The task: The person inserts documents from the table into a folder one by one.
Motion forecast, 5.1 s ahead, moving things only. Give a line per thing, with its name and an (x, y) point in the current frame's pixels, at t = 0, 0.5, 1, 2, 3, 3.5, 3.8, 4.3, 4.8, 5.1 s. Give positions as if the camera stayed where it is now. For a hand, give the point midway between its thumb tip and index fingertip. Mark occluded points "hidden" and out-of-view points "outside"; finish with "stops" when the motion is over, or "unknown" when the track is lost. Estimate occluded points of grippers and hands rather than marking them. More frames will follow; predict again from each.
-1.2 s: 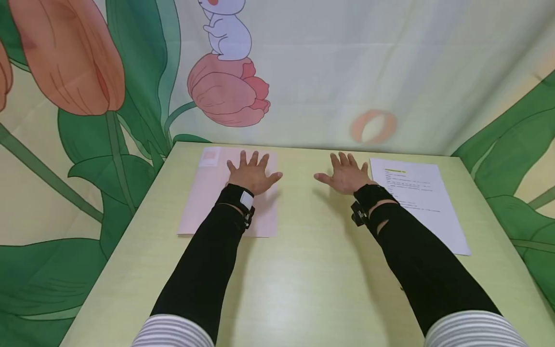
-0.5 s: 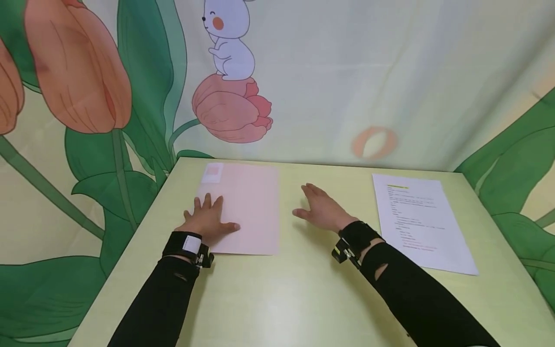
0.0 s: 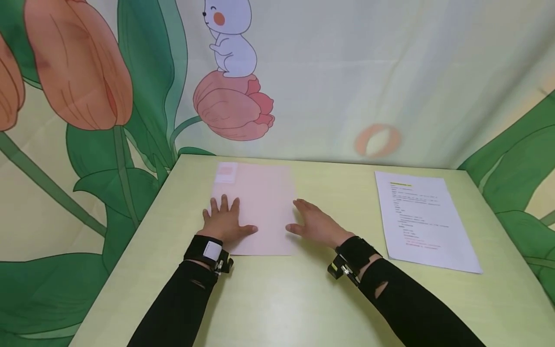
pink folder: (251, 207) (280, 212) (298, 218) (309, 232) (308, 221) (284, 222) (277, 219) (272, 220) (274, 223) (278, 230)
left hand: (246, 211) (268, 217) (285, 229) (299, 261) (289, 244) (239, 226) (209, 221) (194, 215) (241, 239) (251, 247)
right hand: (290, 212) (302, 229) (321, 235) (334, 247) (341, 234) (331, 257) (332, 258) (333, 256) (338, 253) (344, 252)

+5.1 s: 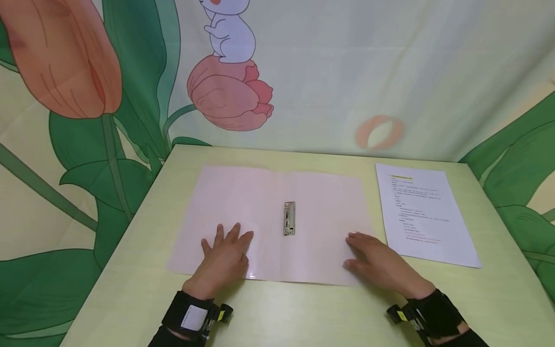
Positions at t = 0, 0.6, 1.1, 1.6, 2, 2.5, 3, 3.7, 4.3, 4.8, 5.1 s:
pink folder: (277, 225) (281, 232) (285, 230) (284, 234) (284, 234) (284, 234) (284, 234) (284, 234) (284, 234) (278, 233) (273, 233)
left hand: (249, 242) (277, 240) (286, 238) (294, 234) stops
right hand: (343, 247) (349, 248) (320, 237) (299, 239) (297, 240) (298, 241) (300, 231) (289, 208) (291, 199) (300, 197) (334, 204)

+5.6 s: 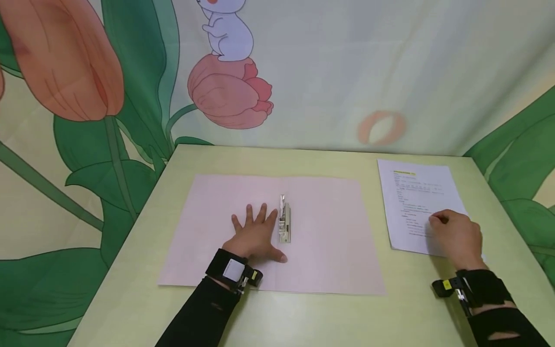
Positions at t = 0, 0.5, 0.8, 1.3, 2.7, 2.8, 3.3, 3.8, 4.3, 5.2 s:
text sheet with yellow highlighted title: (427, 207) (427, 207) (427, 207) (431, 202) (341, 227) (340, 229) (334, 231) stops
right hand: (425, 216) (452, 227) (457, 225) (467, 217) (372, 238) (371, 240) (367, 243) (364, 246) stops

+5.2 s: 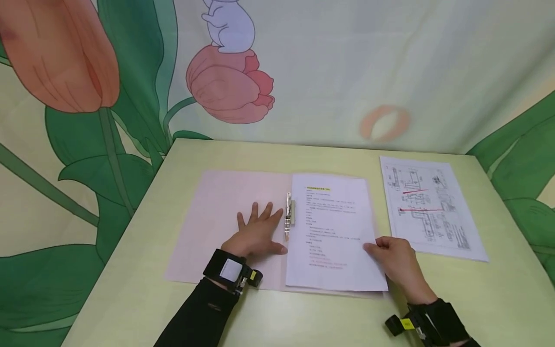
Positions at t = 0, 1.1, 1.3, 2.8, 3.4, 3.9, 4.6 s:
right hand: (364, 246) (369, 239) (371, 241) (452, 211) (460, 214) (460, 214) (469, 207)

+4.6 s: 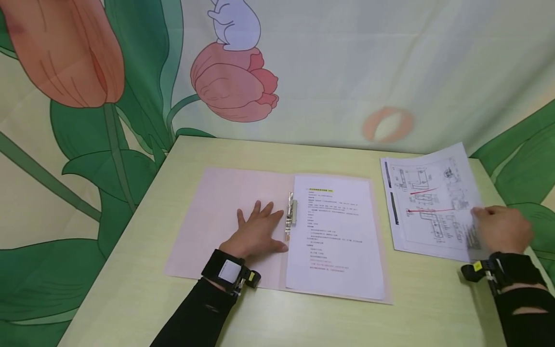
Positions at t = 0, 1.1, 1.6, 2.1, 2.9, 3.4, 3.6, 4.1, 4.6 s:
technical drawing sheet with red lines: (434, 200) (458, 152) (382, 191) (348, 222) (336, 232) stops
right hand: (474, 211) (472, 187) (413, 209) (381, 230) (369, 236) (369, 237) (368, 236) (372, 236) (374, 242)

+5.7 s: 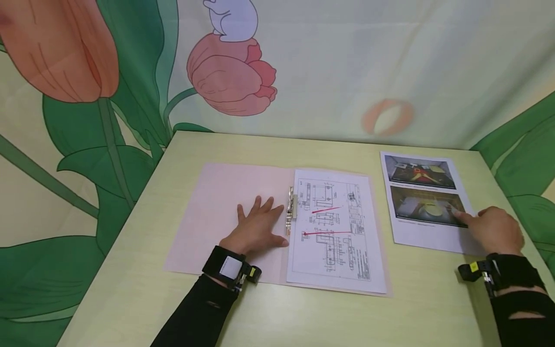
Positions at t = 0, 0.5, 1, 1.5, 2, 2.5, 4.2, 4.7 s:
sheet with two large photos: (430, 200) (432, 201) (433, 198) (435, 196) (434, 193) (442, 172) (339, 225) (336, 227)
right hand: (462, 217) (464, 221) (469, 218) (473, 215) (476, 206) (486, 191) (376, 236) (371, 238)

